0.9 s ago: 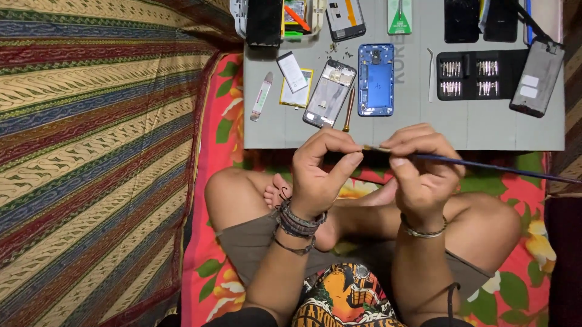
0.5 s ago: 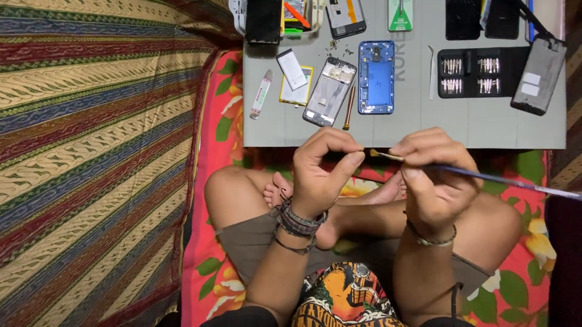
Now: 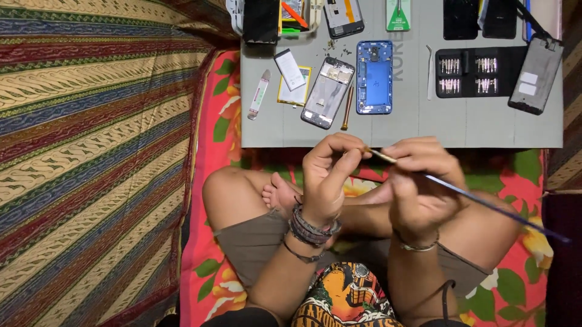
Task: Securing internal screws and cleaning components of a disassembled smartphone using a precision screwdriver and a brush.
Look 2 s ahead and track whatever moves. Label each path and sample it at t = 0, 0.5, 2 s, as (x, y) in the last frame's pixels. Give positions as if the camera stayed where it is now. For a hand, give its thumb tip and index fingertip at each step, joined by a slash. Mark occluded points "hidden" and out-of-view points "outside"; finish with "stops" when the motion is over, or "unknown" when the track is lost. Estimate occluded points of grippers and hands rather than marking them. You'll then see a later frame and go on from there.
thin blue-handled brush: (467, 195) (439, 212) (458, 219)
right hand: (391, 162)/(399, 167) (376, 164)/(379, 169) (392, 176)/(396, 174)

